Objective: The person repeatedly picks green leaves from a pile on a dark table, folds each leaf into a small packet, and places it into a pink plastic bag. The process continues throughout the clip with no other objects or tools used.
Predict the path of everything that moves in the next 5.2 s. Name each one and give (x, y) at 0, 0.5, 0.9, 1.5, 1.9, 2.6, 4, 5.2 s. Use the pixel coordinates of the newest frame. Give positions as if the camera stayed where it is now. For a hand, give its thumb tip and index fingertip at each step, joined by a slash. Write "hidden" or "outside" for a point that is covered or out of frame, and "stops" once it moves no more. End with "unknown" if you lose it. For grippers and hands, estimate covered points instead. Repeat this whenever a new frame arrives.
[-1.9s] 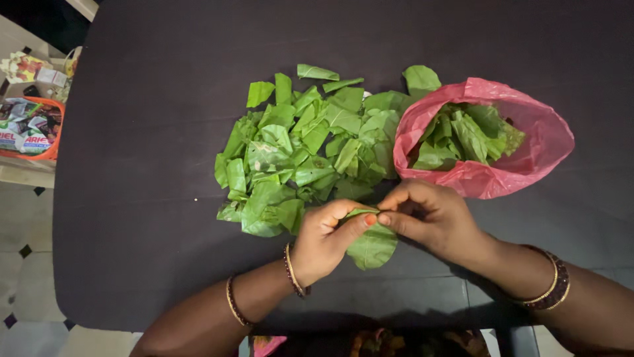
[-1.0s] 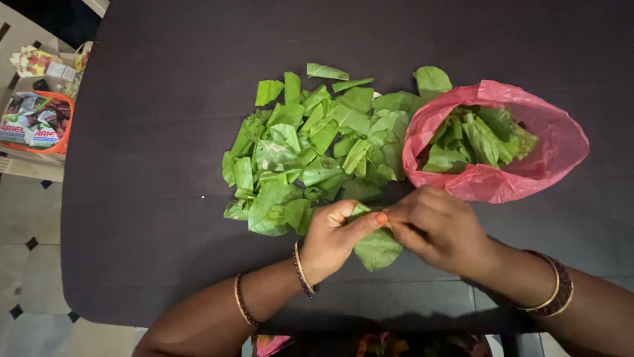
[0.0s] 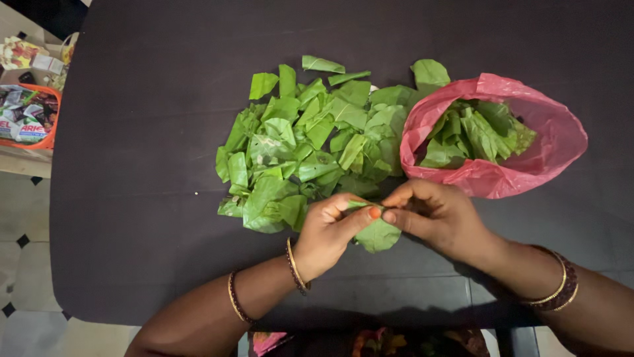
rounded green leaf: (376, 230) (374, 229) (376, 227) (372, 216) (367, 208) (363, 209) hidden hidden
squarish green leaf piece: hidden hidden hidden hidden hidden hidden (375, 216) (363, 223)
left hand: (370, 214)/(376, 211) (372, 213)/(374, 212) (372, 215)/(376, 215) (369, 210)/(370, 211) (367, 213)/(372, 209) (367, 215)/(370, 202) (357, 212)/(363, 189) (375, 236)/(359, 166)
right hand: (388, 218)/(386, 208) (391, 224)/(388, 209) (390, 223)/(390, 209) (392, 221)/(387, 205) (388, 218)/(387, 203) (394, 218)/(389, 209) (466, 156)/(472, 153) (383, 240)/(375, 221)

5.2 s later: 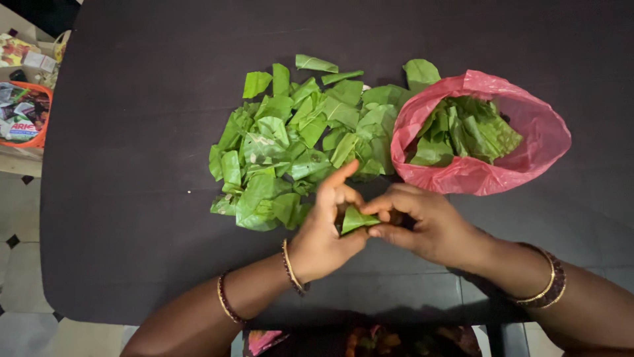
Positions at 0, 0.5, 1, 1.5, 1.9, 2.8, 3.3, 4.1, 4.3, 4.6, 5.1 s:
squarish green leaf piece: (357, 219) (368, 220) (371, 229) (370, 223) (369, 231) (374, 230) (367, 226) (368, 218) (365, 214) (362, 211) (364, 209)
left hand: (368, 232)/(351, 163) (374, 231)/(347, 184) (374, 243)/(379, 214) (375, 227)/(380, 218) (372, 222)/(379, 220) (368, 222)/(375, 225) (365, 214)/(367, 223) (365, 214)/(367, 212) (365, 212)/(367, 217) (366, 214)/(361, 227) (365, 215)/(369, 220)
right hand: (376, 236)/(368, 217) (376, 222)/(371, 200) (385, 219)/(369, 193) (381, 215)/(384, 204) (384, 225)/(378, 209) (382, 217)/(373, 211) (382, 220)/(373, 204) (382, 213)/(373, 205) (379, 215)/(375, 208) (382, 223)/(379, 213) (377, 217)/(376, 206)

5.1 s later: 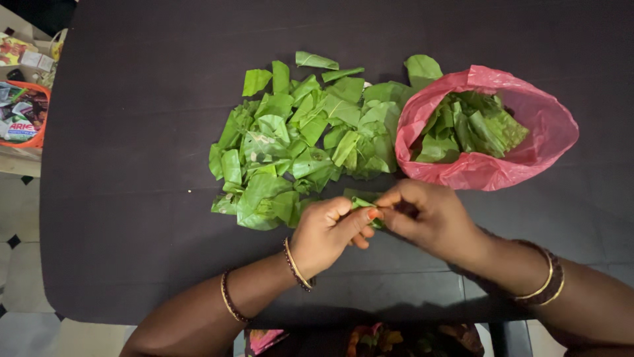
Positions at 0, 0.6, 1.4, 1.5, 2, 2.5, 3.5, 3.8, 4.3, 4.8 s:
squarish green leaf piece: (366, 208) (365, 203) (500, 116) hidden hidden hidden hidden hidden hidden hidden
large bright green leaf: hidden hidden hidden hidden hidden (354, 193) (362, 224) (361, 244) (367, 240) (365, 238)
left hand: (367, 214)/(371, 219) (363, 210)/(369, 214) (371, 215)/(376, 195) (375, 217)/(380, 195) (358, 216)/(361, 190) (349, 205)/(345, 187) (364, 221)/(357, 188) (358, 233)/(369, 188) (383, 247)/(387, 211) (368, 230)/(376, 227)
right hand: (379, 216)/(379, 205) (381, 215)/(379, 203) (511, 122)/(510, 113) (468, 140)/(467, 128) (454, 179)/(465, 150) (452, 235)/(459, 219) (379, 235)/(374, 212) (380, 246)/(367, 231) (385, 231)/(382, 217) (387, 233)/(379, 217)

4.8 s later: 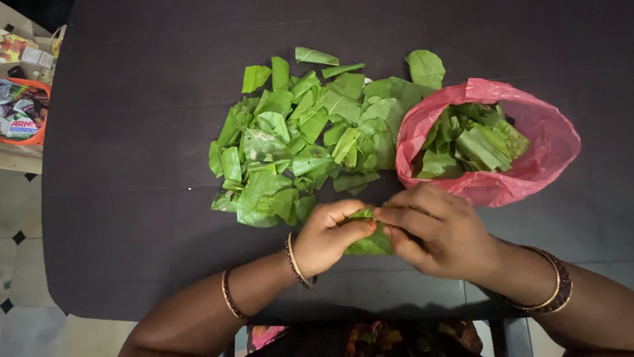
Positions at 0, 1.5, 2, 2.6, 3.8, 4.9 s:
right hand: (392, 230)/(384, 214) (391, 225)/(391, 212) (387, 230)/(383, 215) (393, 218)/(392, 202) (389, 226)/(389, 210) (395, 228)/(389, 220)

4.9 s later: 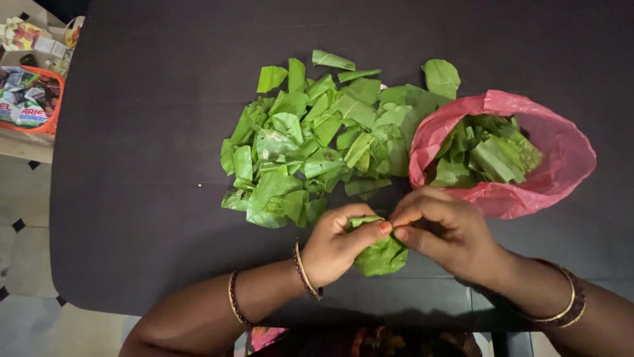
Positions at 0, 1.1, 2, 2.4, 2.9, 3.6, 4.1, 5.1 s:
large bright green leaf: (379, 250) (374, 233) (377, 226) (373, 220) (375, 216) (370, 218) (368, 212) hidden
left hand: (384, 229)/(383, 233) (383, 224)/(385, 224) (384, 226)/(391, 227) (379, 221)/(381, 224) (380, 224)/(387, 225) (380, 226)/(388, 228) (372, 219)/(378, 219) (367, 212)/(372, 185)
right hand: (402, 235)/(397, 227) (396, 230)/(395, 219) (402, 229)/(401, 217) (403, 234)/(393, 222) (397, 227)/(395, 219) (395, 227)/(386, 214) (396, 244)/(391, 213) (480, 165)/(486, 170)

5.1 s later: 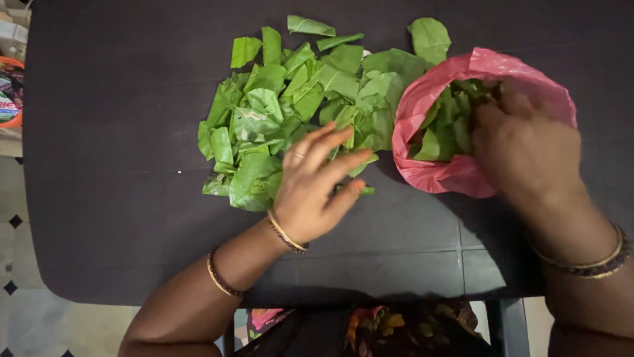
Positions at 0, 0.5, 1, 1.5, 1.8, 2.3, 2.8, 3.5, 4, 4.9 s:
small green leaf piece: hidden (358, 189) (355, 190) (365, 222) (367, 229) (371, 210) (371, 213) (372, 213) (374, 206) (368, 194)
left hand: (359, 186)/(363, 156) (343, 171)/(345, 155) (342, 177)/(347, 155) (378, 210)/(355, 208) (382, 218)/(351, 215) (385, 226)/(371, 203) (378, 214)/(377, 202) (378, 206)/(380, 203) stops
right hand: (487, 125)/(494, 130) (425, 174)/(428, 160) (384, 209)/(371, 188) (382, 220)/(377, 191) (376, 240)/(375, 205) (388, 208)/(393, 191) (397, 214)/(391, 197) (399, 211)/(390, 198) (395, 206)/(390, 189) (396, 209)/(393, 190)

